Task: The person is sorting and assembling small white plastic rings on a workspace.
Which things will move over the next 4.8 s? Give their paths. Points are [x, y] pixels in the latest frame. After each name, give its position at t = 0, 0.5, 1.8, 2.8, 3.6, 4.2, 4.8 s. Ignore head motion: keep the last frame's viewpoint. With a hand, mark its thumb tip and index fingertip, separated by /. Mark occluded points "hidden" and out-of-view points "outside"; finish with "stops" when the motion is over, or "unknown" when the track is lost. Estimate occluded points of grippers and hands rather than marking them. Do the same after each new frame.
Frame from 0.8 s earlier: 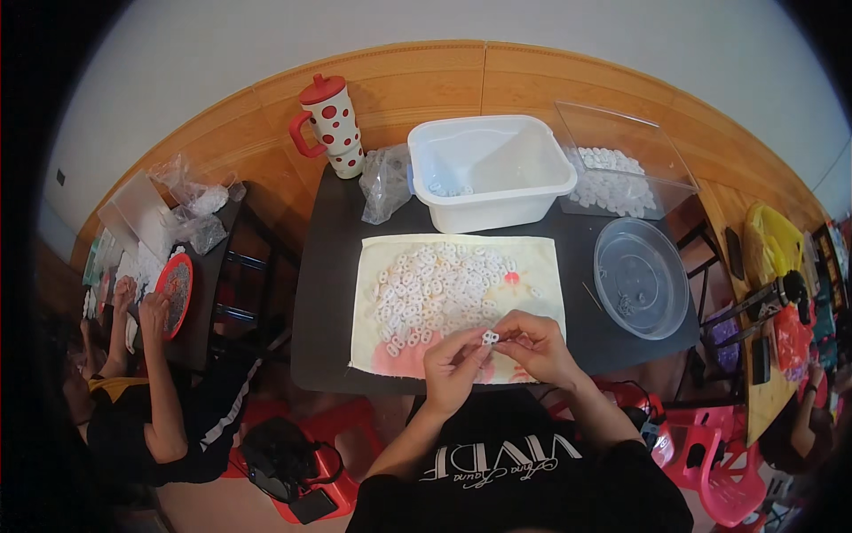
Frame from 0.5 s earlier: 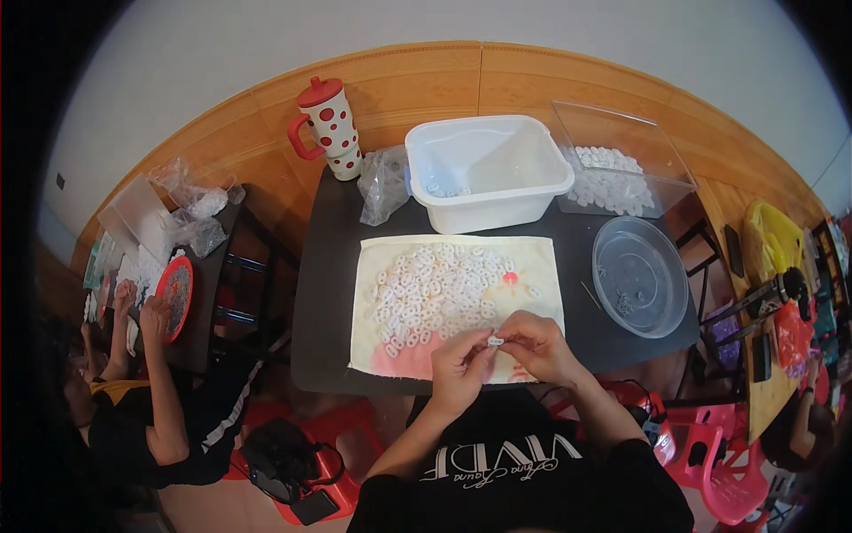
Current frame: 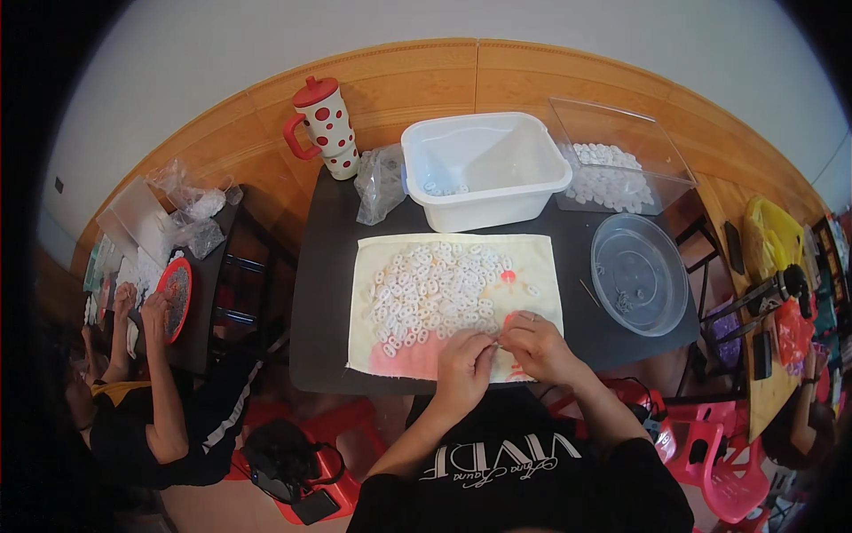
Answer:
small white plastic ring piece: [497, 342] [494, 343] [492, 344] [502, 353] [503, 360] hidden hidden
left hand: [488, 346]/[493, 337] [487, 349]/[490, 344] [480, 355]/[486, 349] [501, 358]/[501, 335] [499, 363]/[501, 346] [492, 361]/[496, 348] [490, 370]/[494, 363]
right hand: [511, 347]/[503, 342] [508, 352]/[503, 347] [508, 357]/[502, 352] [507, 348]/[506, 345] [506, 355]/[508, 358] [513, 359]/[505, 355] [517, 379]/[510, 372]

